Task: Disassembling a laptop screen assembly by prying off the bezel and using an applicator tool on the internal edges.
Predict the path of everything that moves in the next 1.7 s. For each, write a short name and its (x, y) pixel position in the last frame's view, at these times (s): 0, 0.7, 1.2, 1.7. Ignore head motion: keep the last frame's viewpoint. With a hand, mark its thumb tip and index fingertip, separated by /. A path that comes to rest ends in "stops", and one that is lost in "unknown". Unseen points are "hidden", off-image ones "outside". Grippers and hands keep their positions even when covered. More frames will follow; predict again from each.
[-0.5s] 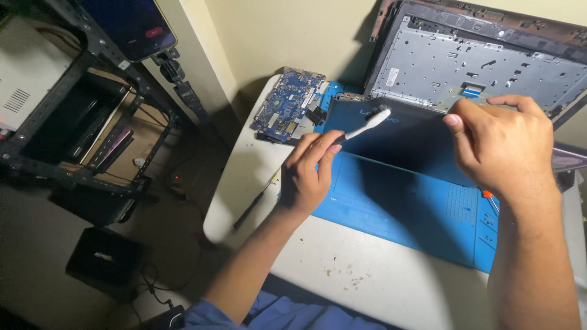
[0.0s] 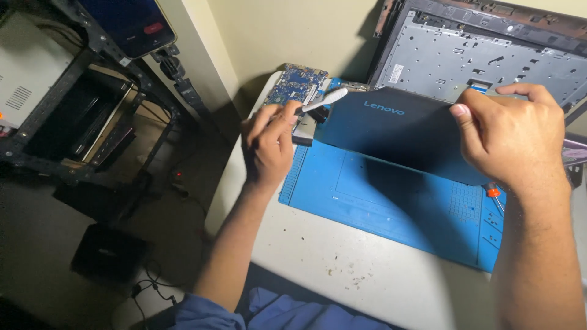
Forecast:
white-headed toothbrush: (313, 106) (318, 100) (326, 97) (305, 94)
left hand: (284, 111)/(300, 105) (296, 96)/(305, 88) (294, 90)/(313, 86) (284, 91)/(294, 83)
right hand: (467, 102)/(473, 121) (434, 116)/(472, 121) stops

